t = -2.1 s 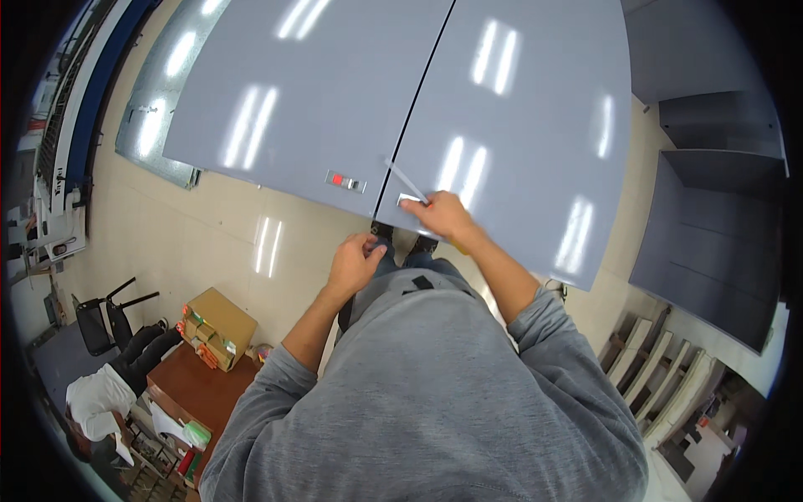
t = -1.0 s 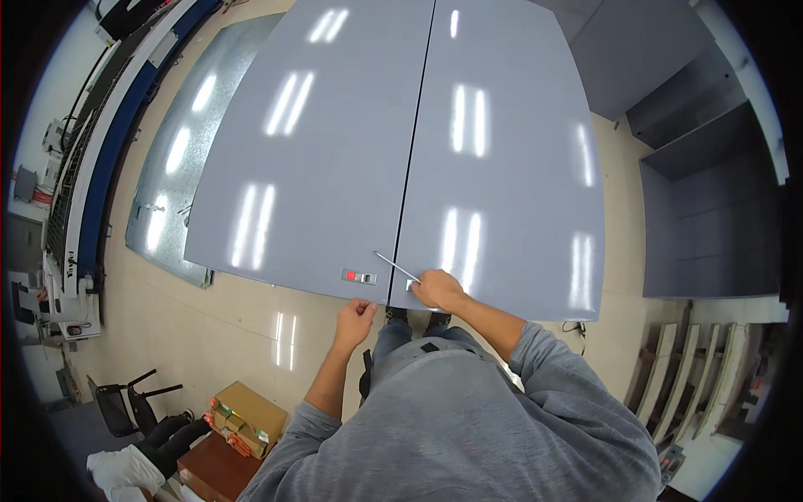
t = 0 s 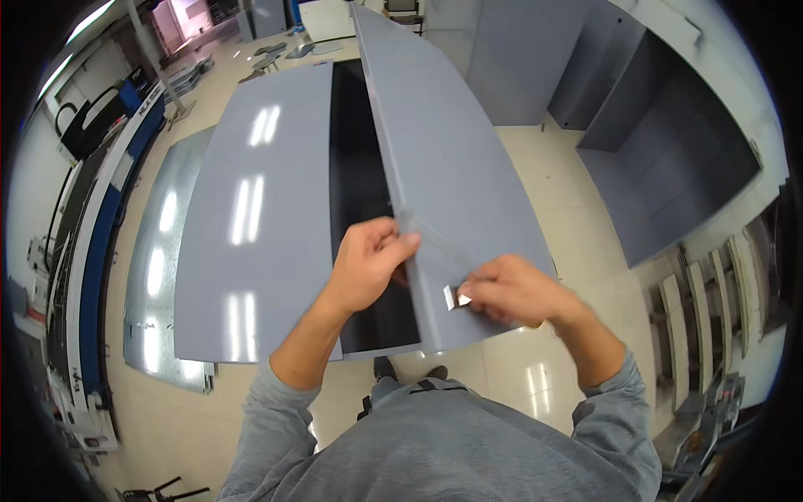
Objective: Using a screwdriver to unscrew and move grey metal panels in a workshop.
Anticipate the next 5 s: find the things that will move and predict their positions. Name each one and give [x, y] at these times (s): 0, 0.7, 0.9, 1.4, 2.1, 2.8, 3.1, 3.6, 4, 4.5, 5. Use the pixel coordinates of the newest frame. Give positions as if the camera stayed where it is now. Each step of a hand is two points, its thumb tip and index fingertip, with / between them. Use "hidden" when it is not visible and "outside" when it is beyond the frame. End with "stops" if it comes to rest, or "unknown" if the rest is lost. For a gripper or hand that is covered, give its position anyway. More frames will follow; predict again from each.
yellow-handled screwdriver: [464, 264] [696, 237] [660, 323] [647, 249] [656, 211] [665, 210] [670, 212] stops
grey metal cabinet door: [445, 169] [604, 155] [606, 152] [614, 141] [613, 132] [616, 131] [618, 132] stops
left hand: [414, 229]/[408, 255] [698, 140]/[661, 142] [711, 140]/[676, 141] [724, 150]/[696, 147] [726, 152]/[700, 150] stops
right hand: [463, 293]/[473, 308] [688, 220]/[682, 231] [670, 312]/[666, 309] [647, 236]/[628, 236] [660, 199]/[644, 195] [671, 202]/[650, 195] [674, 203]/[651, 197] unknown

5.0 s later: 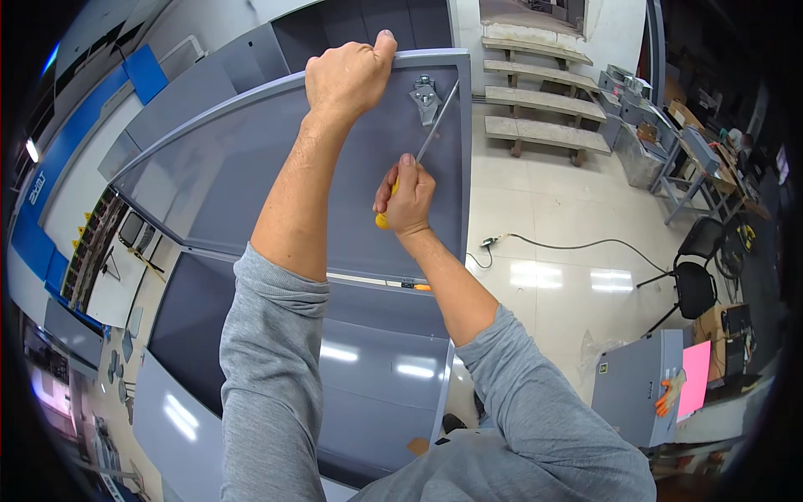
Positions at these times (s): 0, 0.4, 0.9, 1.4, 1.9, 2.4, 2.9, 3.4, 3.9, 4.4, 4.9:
yellow-handled screwdriver: [418, 157] [417, 161] [483, 217] [468, 280] [484, 326] [452, 422] [446, 420] [447, 420] [446, 393] [437, 403] [416, 429]
grey metal cabinet door: [301, 178] [302, 177] [308, 185] [289, 267] [267, 316] [274, 443] [306, 423] [314, 433] [317, 428] [320, 423] [311, 433]
left hand: [389, 39]/[367, 68] [384, 39]/[363, 73] [357, 55]/[341, 102] [283, 196]/[295, 237] [293, 327]/[293, 338] [351, 496]/[336, 482] outside [407, 484]/[372, 490] [412, 471]/[363, 467] [414, 467]/[363, 466] [416, 499]/outside

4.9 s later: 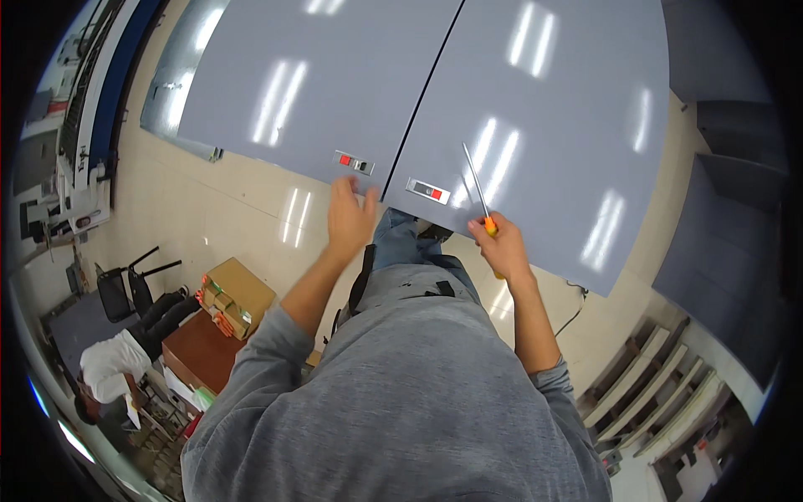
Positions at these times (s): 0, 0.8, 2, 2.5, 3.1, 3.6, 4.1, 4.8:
yellow-handled screwdriver: [486, 211] [421, 130] [374, 85] [383, 89] [408, 117] [410, 123] stops
grey metal cabinet door: [320, 56] [310, 55] [277, 64] [276, 60] [301, 55] stops
left hand: [374, 188]/[357, 184] [361, 160]/[350, 169] [434, 157]/[422, 156] [403, 176]/[395, 168] [400, 244]/[392, 240] stops
right hand: [471, 222]/[479, 228] [398, 131]/[409, 148] [340, 97]/[366, 112] [349, 102]/[375, 113] [382, 122]/[400, 134] [385, 125]/[406, 140] stops

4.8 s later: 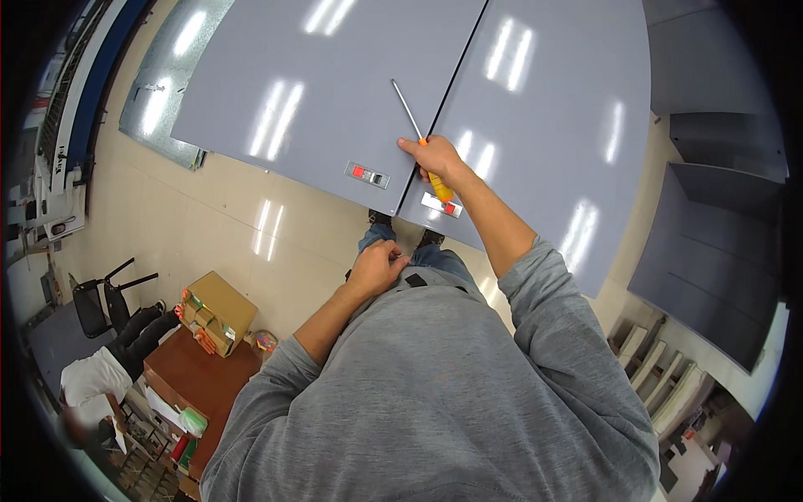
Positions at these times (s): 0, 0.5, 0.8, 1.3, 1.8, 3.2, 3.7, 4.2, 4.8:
yellow-handled screwdriver: [422, 139] [422, 140] [426, 150] [458, 191] [429, 193] [540, 237] [736, 369] [669, 399] [721, 333]
grey metal cabinet door: [552, 113] [552, 113] [552, 113] [552, 113] [560, 117] [689, 137] [733, 252] [730, 247] [734, 232]
grey metal cabinet door: [326, 63] [753, 117] stops
left hand: [404, 258]/[396, 254] [406, 258]/[398, 254] [407, 259]/[397, 255] [403, 250]/[393, 247] [390, 196]/[384, 190] [520, 160]/[497, 186] unknown
right hand: [396, 141]/[417, 156] [399, 148]/[422, 162] [417, 175]/[433, 168] [447, 205]/[460, 200] [424, 200]/[437, 205] [525, 252]/[526, 250] [734, 364]/[722, 364] [672, 391]/[674, 383] [730, 328]/[727, 313]

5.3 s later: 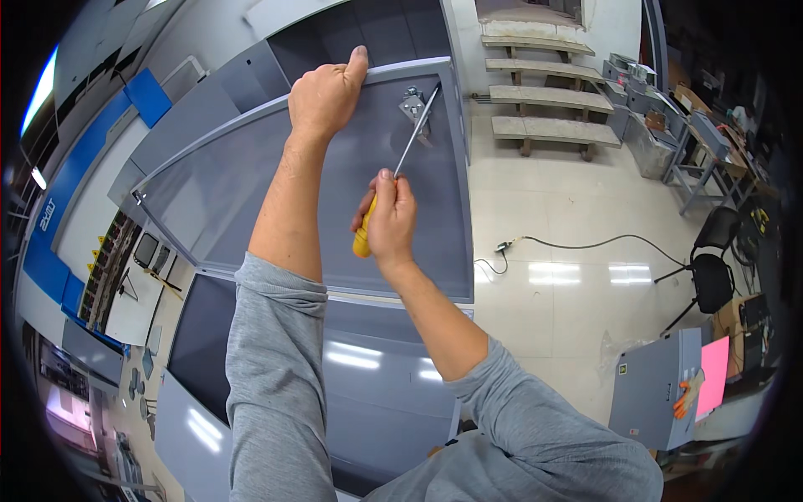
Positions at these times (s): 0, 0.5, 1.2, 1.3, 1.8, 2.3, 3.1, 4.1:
yellow-handled screwdriver: [397, 173] [403, 174] [405, 165] [406, 166] [408, 164] [408, 166] [411, 181] [389, 152]
right hand: [381, 166]/[368, 184] [394, 166]/[379, 187] [397, 157]/[380, 186] [397, 157]/[382, 186] [398, 157]/[383, 186] [398, 159]/[385, 190] [407, 172]/[390, 201] [388, 137]/[361, 164]

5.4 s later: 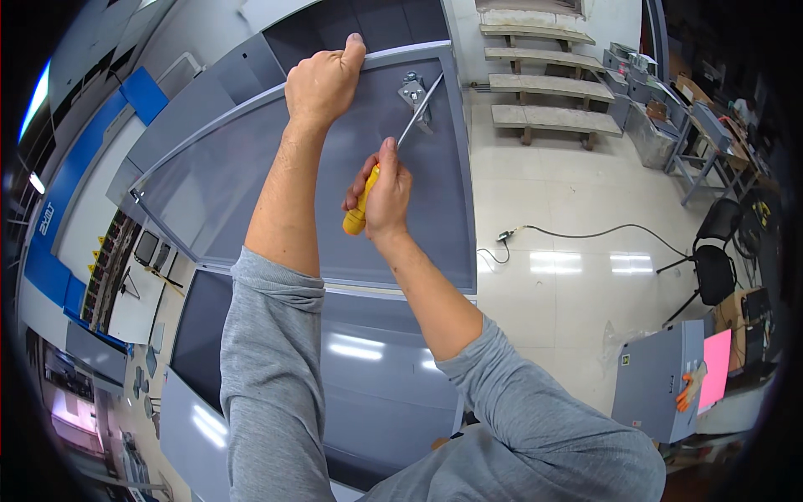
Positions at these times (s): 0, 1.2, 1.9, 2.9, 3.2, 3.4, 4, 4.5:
yellow-handled screwdriver: [394, 151] [399, 163] [401, 158] [404, 162] [403, 164] [403, 165] [404, 168] [487, 265]
grey metal cabinet door: [306, 183] hidden [309, 181] [307, 183] [307, 185] [307, 185] [305, 188] [311, 205]
right hand: [394, 136]/[368, 170] [400, 151]/[373, 185] [398, 147]/[374, 184] [393, 151]/[378, 188] [391, 154]/[378, 190] unknown

